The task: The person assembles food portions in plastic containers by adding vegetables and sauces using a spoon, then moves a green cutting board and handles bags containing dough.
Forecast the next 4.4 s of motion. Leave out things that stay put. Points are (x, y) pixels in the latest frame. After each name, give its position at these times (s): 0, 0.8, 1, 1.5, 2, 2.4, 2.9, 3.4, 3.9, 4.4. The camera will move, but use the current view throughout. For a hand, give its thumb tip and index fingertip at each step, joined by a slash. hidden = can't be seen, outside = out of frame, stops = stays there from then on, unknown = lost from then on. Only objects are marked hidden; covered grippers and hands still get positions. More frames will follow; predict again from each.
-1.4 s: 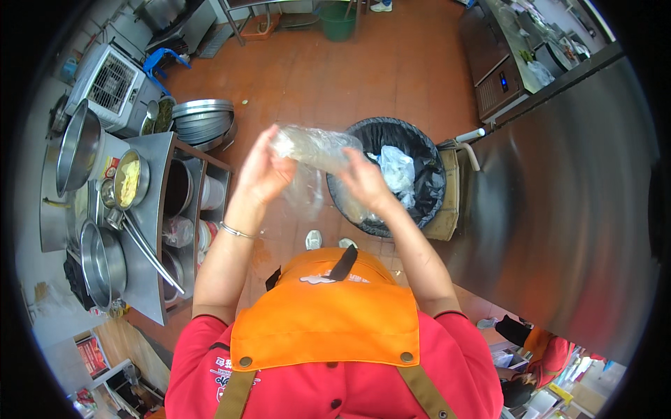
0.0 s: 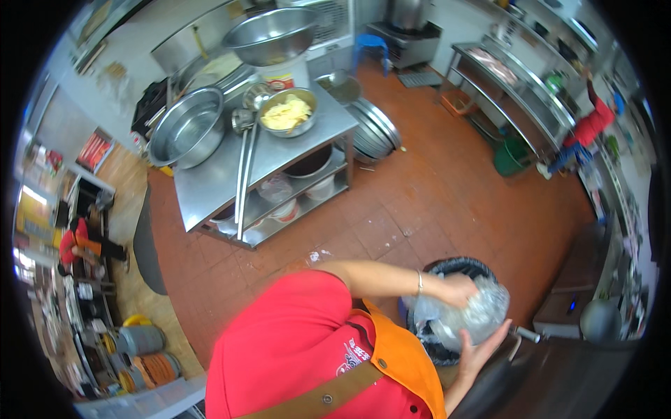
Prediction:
small clear plastic bag of white dough: (474, 312) (462, 335) (446, 348) outside outside outside outside outside hidden hidden
left hand: (463, 299)/(466, 297) (451, 349)/(467, 326) (453, 338)/(458, 336) outside outside outside outside unknown
right hand: (470, 329)/(503, 321) (468, 341)/(471, 331) (450, 353)/(478, 343) outside outside outside outside unknown

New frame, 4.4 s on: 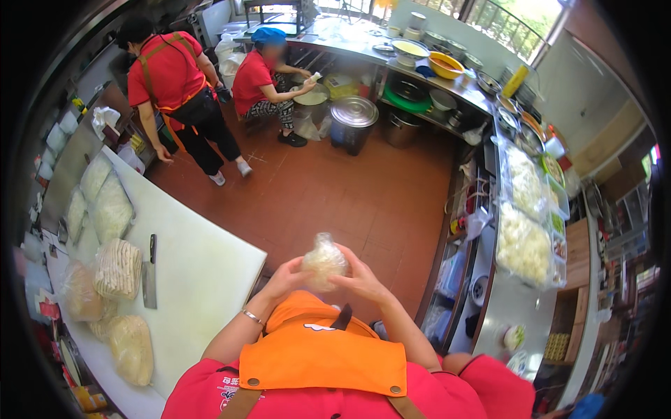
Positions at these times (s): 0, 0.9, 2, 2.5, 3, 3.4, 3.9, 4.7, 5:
small clear plastic bag of white dough: (324, 265) (360, 89) hidden hidden hidden hidden hidden hidden hidden
large clear bag of yellow dough sheets: (131, 349) (131, 349) (131, 349) (131, 349) (131, 349) (131, 349) (131, 349) (134, 353) (131, 365)
left hand: (312, 274)/(316, 261) (313, 117)/(316, 120) (323, 130)/(323, 136) (304, 107)/(301, 114) (324, 193)/(320, 195) (333, 267)/(318, 276) (355, 346)/(353, 347) outside (210, 416)/(208, 411)
right hand: (330, 278)/(332, 247) (369, 92)/(367, 86) (355, 96)/(357, 97) (314, 107)/(318, 119) (346, 186)/(339, 187) (264, 257)/(267, 252) (223, 354)/(216, 354) (133, 356)/(136, 350) (114, 347)/(121, 344)

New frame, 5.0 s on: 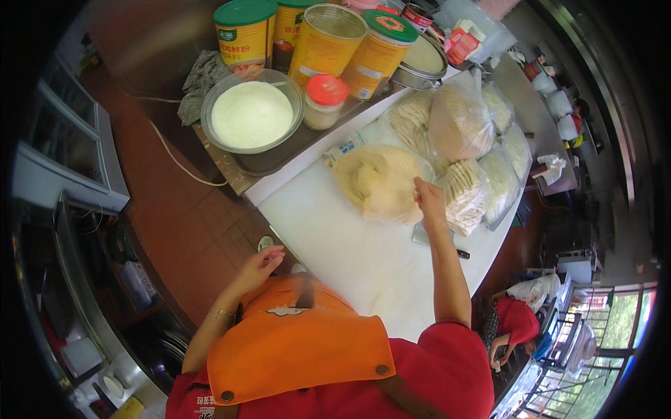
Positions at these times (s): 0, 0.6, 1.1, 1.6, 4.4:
large clear bag of yellow dough sheets: (382, 183) (421, 306) (409, 314) stops
left hand: (279, 258)/(282, 249) (396, 272)/(394, 271) (307, 232)/(325, 213) (307, 234)/(323, 210) (579, 336)/(608, 326)
right hand: (416, 176)/(416, 195) (462, 315)/(448, 333) (407, 302)/(425, 299) stops

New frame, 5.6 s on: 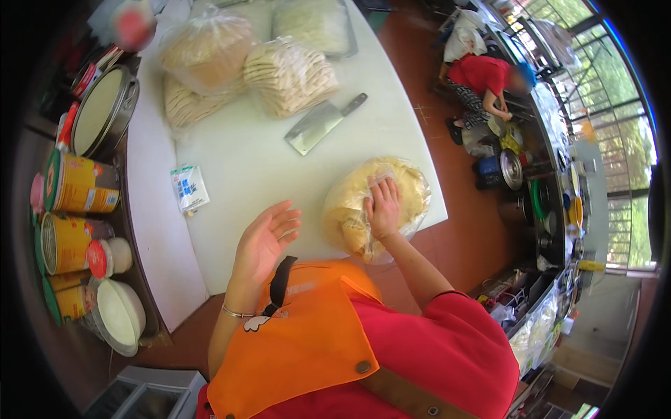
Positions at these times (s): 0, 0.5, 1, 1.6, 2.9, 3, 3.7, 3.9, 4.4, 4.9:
left hand: (268, 213)/(288, 203) (239, 224)/(253, 213) (244, 222)/(256, 213) (246, 224)/(257, 215) (251, 227)/(267, 215) (253, 228)/(269, 216) (301, 271)/(300, 239) (315, 277)/(314, 252) (285, 257)/(293, 252) (278, 246)/(285, 256)
right hand: (370, 197)/(373, 178) (380, 198)/(382, 181) (386, 178)/(394, 161) (389, 176)/(394, 163) (393, 177)/(395, 161) (394, 177)/(396, 160) (324, 200)/(316, 180) (267, 250)/(253, 236) (423, 155)/(449, 139) (331, 144)/(329, 131)

